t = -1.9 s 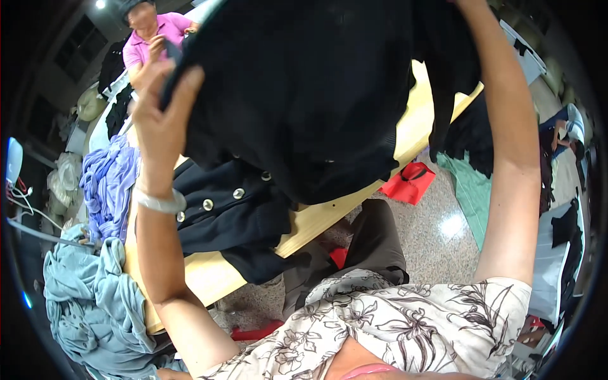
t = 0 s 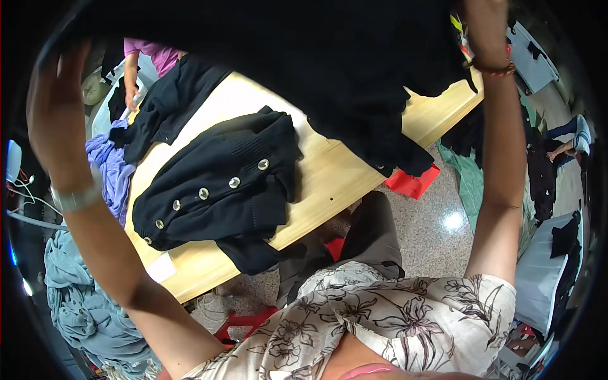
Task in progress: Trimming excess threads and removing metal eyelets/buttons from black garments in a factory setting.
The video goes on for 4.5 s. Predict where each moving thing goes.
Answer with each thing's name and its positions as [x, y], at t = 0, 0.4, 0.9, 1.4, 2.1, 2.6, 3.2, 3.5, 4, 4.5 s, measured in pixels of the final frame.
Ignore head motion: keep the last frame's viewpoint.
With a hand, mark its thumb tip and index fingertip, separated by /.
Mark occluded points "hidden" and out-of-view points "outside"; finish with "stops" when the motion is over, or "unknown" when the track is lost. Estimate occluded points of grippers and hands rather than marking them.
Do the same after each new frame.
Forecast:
black buttoned cardigan: [313, 52] [264, 173] [275, 198] [264, 191] [256, 180] [266, 192] [276, 192] [272, 197] [268, 203] [258, 215]
small thread snips: hidden [261, 205] [366, 145] [359, 82] [276, 90] [290, 98] [381, 108] [387, 146] [354, 207] [341, 222]
left hand: [60, 48]/[78, 21] [216, 254]/[195, 228] [199, 258]/[206, 247] [188, 252]/[186, 252] [197, 260]/[196, 239] [218, 228]/[193, 217] [238, 263]/[234, 251] [241, 263]/[236, 256] [226, 260]/[225, 258] [224, 280]/[221, 280]
right hand: outside [251, 217]/[273, 202] [358, 151]/[348, 144] [349, 84]/[352, 87] [271, 98]/[269, 90] [292, 108]/[294, 98] [380, 111]/[377, 102] [377, 148]/[380, 141] [346, 210]/[348, 202] [332, 233]/[331, 219]

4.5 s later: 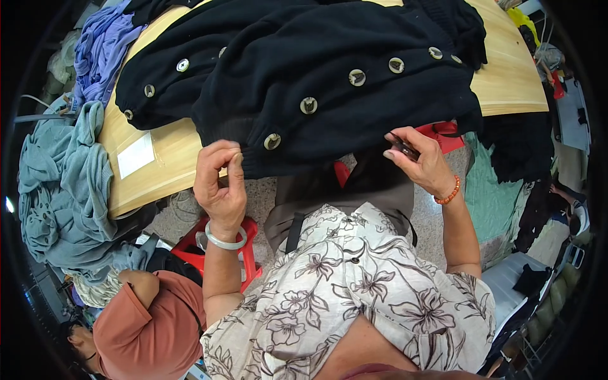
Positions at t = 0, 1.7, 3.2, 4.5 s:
black buttoned cardigan: [328, 87] [338, 84] [339, 80] [338, 75]
small thread snips: [404, 147] [284, 152] [301, 143] [301, 151]
left hand: [238, 155]/[234, 153] [268, 158]/[263, 156] [278, 156]/[264, 132] [272, 149]/[269, 144]
right hand: [389, 153]/[393, 138] [292, 162]/[302, 150] [293, 148]/[278, 119] [297, 167]/[300, 143]

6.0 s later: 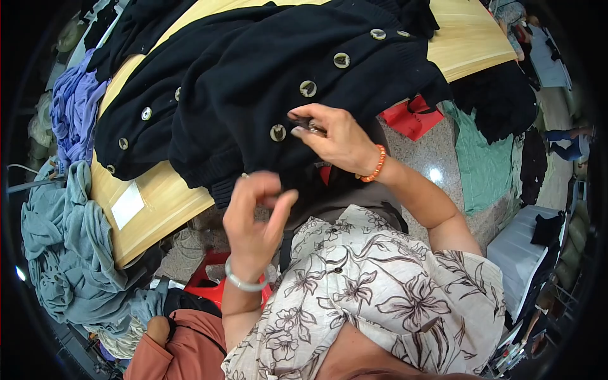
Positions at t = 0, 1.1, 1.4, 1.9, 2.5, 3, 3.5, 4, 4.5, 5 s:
black buttoned cardigan: [295, 85] [302, 85] [304, 84] [305, 85] stops
small thread snips: [307, 124] [323, 119] [303, 137] [328, 122] [308, 145] [316, 140] [304, 151] [304, 151] [301, 154] [306, 152]
left hand: [289, 194]/[276, 186] [278, 156]/[272, 149] [279, 156]/[273, 152] [275, 160]/[270, 153] [279, 161]/[275, 151] stops
right hand: [298, 133]/[296, 118] [304, 126]/[300, 130] [290, 148]/[295, 151] [310, 132]/[310, 131] [298, 153]/[297, 153] [316, 154]/[324, 136] [315, 160]/[322, 145] [314, 159]/[327, 148] [315, 163]/[324, 150] [317, 156]/[300, 140]

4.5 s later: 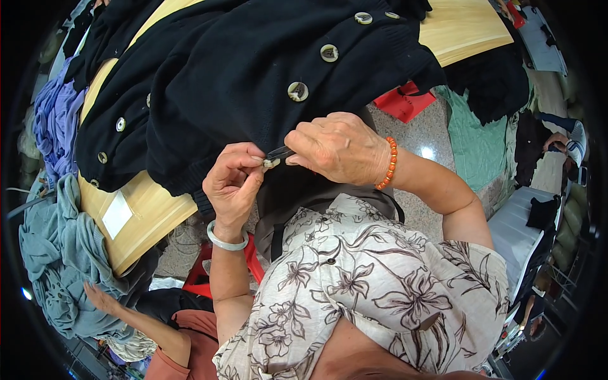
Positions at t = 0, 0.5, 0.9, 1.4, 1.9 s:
small thread snips: [279, 153] [284, 152] [286, 164] [301, 136] [284, 159]
right hand: [296, 161]/[304, 147] [296, 154]/[275, 140] [300, 152]/[276, 150] [302, 129]/[294, 119] [288, 157]/[279, 144]

